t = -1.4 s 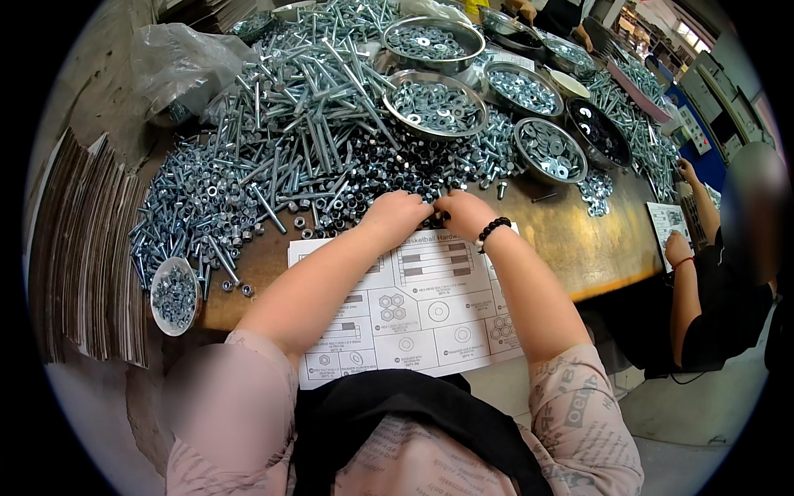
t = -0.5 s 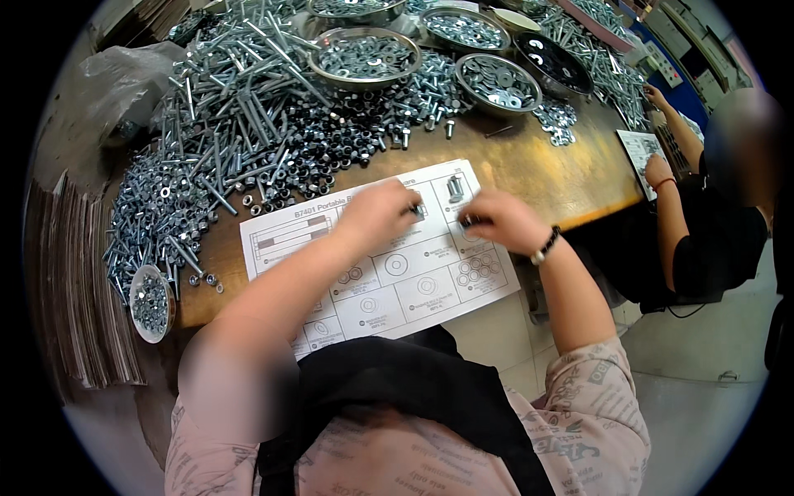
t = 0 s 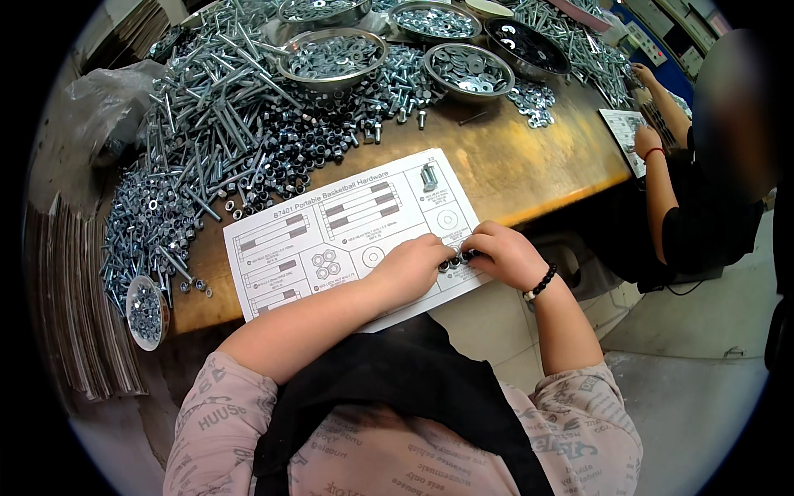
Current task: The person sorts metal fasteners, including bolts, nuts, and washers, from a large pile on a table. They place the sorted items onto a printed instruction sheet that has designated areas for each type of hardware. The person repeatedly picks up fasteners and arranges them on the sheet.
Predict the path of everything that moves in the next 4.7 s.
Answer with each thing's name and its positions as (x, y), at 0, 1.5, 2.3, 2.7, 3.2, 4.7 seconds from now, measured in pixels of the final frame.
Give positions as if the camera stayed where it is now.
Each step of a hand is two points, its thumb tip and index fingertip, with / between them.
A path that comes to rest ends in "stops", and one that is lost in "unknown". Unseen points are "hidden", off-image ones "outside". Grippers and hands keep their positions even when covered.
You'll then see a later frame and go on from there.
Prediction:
pair of black lock nuts: hidden (320, 172) (321, 177) (353, 178) (447, 243) (451, 245)
pair of black lock nuts: hidden (339, 166) (371, 157) (431, 193) (465, 236) (462, 240)
left hand: (436, 264)/(451, 256) (321, 183)/(320, 168) (315, 179)/(317, 172) (355, 187)/(356, 174) (435, 242)/(450, 237) (208, 226)/(203, 206)
right hand: (474, 263)/(468, 250) (350, 173)/(341, 163) (374, 163)/(370, 155) (432, 203)/(428, 193) (478, 238)/(468, 230) (398, 180)/(391, 160)

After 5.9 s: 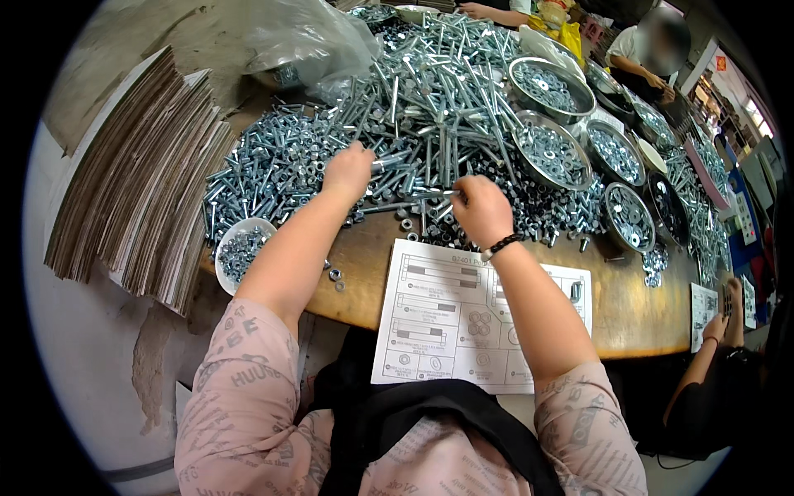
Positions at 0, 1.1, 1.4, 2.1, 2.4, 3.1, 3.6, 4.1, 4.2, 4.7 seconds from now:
bunch of long silver bolts: (387, 162) (458, 182) (472, 198) (502, 236) (529, 287) (506, 292) (520, 296) (527, 295) (528, 294) (521, 297)
bunch of long silver bolts: (437, 193) (538, 247) (551, 262) (571, 274) (580, 271) (520, 277) (519, 281) (531, 281) (532, 280) (521, 282)
left hand: (363, 170)/(364, 164) (438, 186)/(442, 180) (441, 160)/(442, 160) (462, 233)/(467, 229) (510, 299)/(516, 275) (487, 299)/(503, 263) (499, 301)/(508, 257) (515, 306)/(513, 274) (514, 306)/(514, 274) (483, 287)/(482, 259)
right hand: (456, 197)/(460, 191) (544, 228)/(536, 228) (557, 245)/(546, 243) (566, 262)/(576, 236) (576, 265)/(586, 259) (521, 279)/(526, 275) (532, 278)/(532, 271) (583, 265)/(554, 252) stops

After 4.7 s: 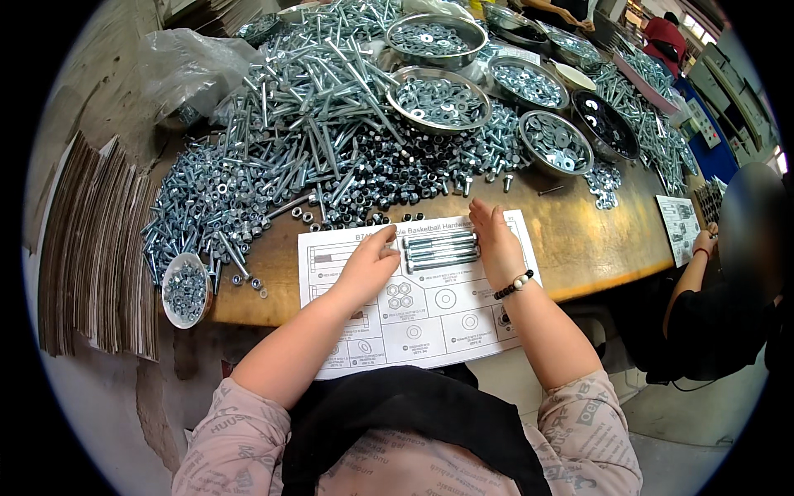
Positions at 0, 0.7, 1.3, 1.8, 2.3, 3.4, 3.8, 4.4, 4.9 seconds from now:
pair of large silver nuts: (247, 281) (247, 281) (256, 285) (256, 286) (256, 288) (259, 288) (290, 275) (400, 295) (401, 295)
pair of large silver nuts: hidden hidden hidden (283, 245) (281, 246) (280, 260) (408, 284) (415, 292) (418, 291)
left hand: (399, 257)/(396, 229) (257, 287)/(254, 266) (269, 294)/(264, 275) (269, 292)/(264, 276) (269, 294)/(261, 279) (266, 293)/(261, 278) (300, 280)/(296, 266) (406, 311)/(408, 280) (407, 310)/(408, 274)
right hand: (500, 204)/(473, 202) (358, 224)/(353, 213) (271, 233)/(265, 225) (284, 242)/(279, 233) (287, 240)/(284, 237) (284, 266)/(275, 254) (410, 294)/(402, 278) (423, 304)/(422, 283) (424, 310)/(421, 278)

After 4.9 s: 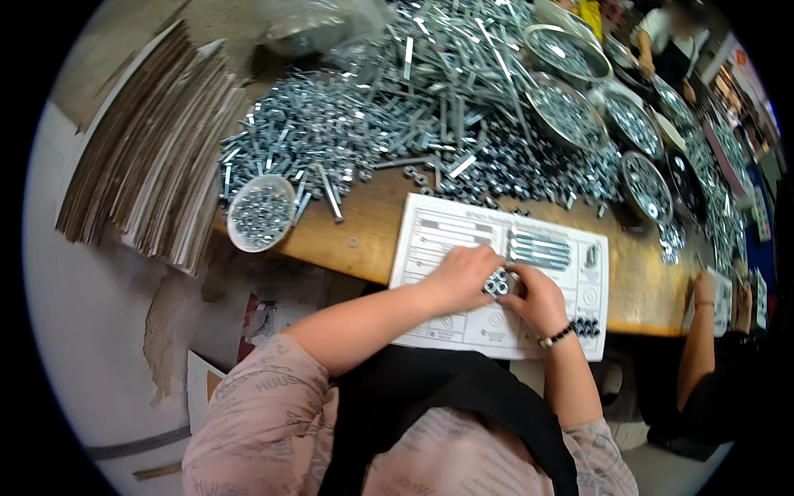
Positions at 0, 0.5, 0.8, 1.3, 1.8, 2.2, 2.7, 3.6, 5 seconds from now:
pair of medium silver bolts: hidden hidden hidden (278, 116) (442, 283) (439, 284) (431, 287) stops
left hand: (489, 297)/(502, 263) (293, 155)/(285, 136) (288, 155)/(280, 139) (282, 130)/(277, 117) (411, 290)/(435, 271) (413, 297)/(429, 273) (413, 294)/(422, 269) (278, 206)/(271, 199) (266, 206)/(267, 197)
right hand: (503, 302)/(509, 271) (520, 298)/(519, 270) (506, 297)/(506, 272) (504, 279)/(504, 259) (457, 298)/(456, 283) (470, 300)/(468, 283) (466, 301)/(463, 286) (490, 293)/(494, 277) (637, 290)/(636, 281)

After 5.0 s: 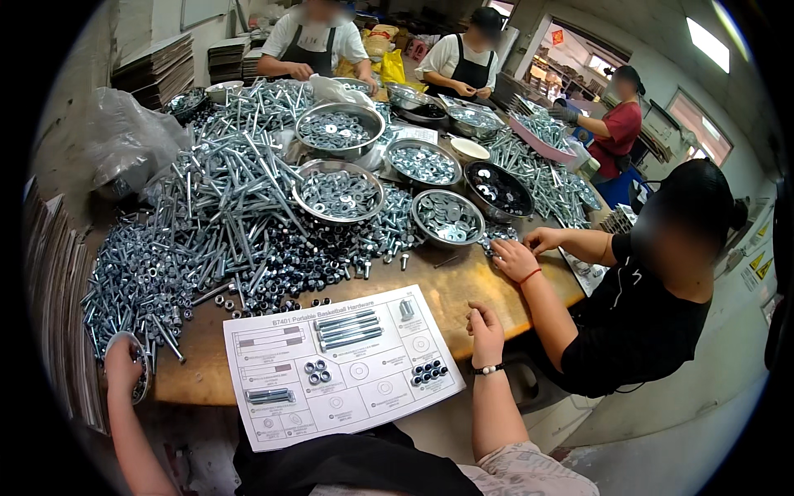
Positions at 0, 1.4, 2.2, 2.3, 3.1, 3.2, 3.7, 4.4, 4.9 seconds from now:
large flat washer: hidden hidden hidden hidden hidden (452, 218) (420, 336) (419, 343) (419, 343)
left hand: (131, 361)/(128, 353) (226, 376)/(220, 370) (222, 366)/(220, 363) stops
right hand: (471, 310)/(467, 303) (407, 313)/(402, 305) (436, 210)/(440, 201) (434, 208)/(437, 200) (450, 212)/(451, 209) (451, 210)/(451, 209) (427, 337)/(425, 331) (421, 334)/(416, 315) (367, 202)/(369, 183)

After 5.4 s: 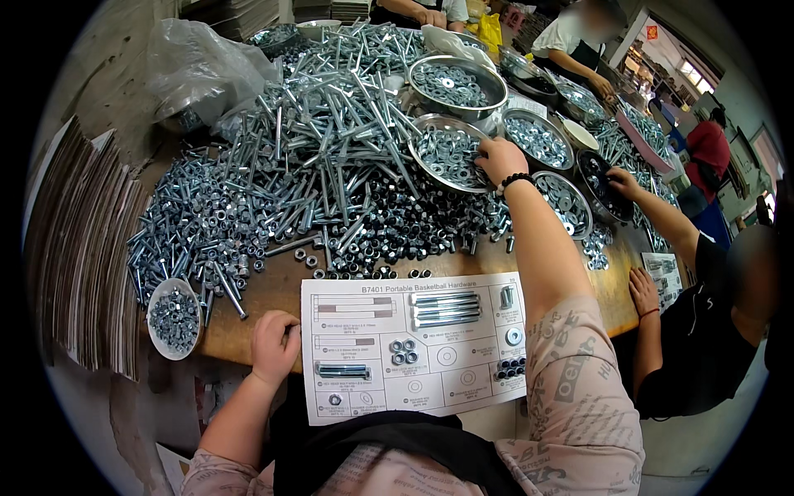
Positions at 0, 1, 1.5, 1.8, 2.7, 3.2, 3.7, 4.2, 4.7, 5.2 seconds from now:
printed instruction sheet: (419, 350) (419, 350) (419, 350) (419, 350) (421, 349) (421, 345) (418, 344) (494, 337) (553, 335) (575, 318)
small stack of washers: (478, 154) (411, 345) (420, 361) (440, 366) (468, 376) stops
left hand: (296, 330)/(294, 324) (415, 375)/(415, 313) (418, 379)/(434, 350) (437, 376)/(449, 358) (320, 290)/(319, 262) (302, 296)/(307, 272) (294, 290)/(300, 267) (390, 293)/(400, 267) (476, 312)/(479, 279) (368, 320)/(372, 289)
right hand: (478, 160)/(483, 152) (424, 332)/(403, 340) (453, 356)/(425, 363) (551, 334)/(524, 325) (545, 360)/(545, 347) (540, 375)/(539, 364) (536, 374)/(535, 361) (585, 367)/(581, 357) (582, 365)/(573, 350) (607, 348)/(599, 333)

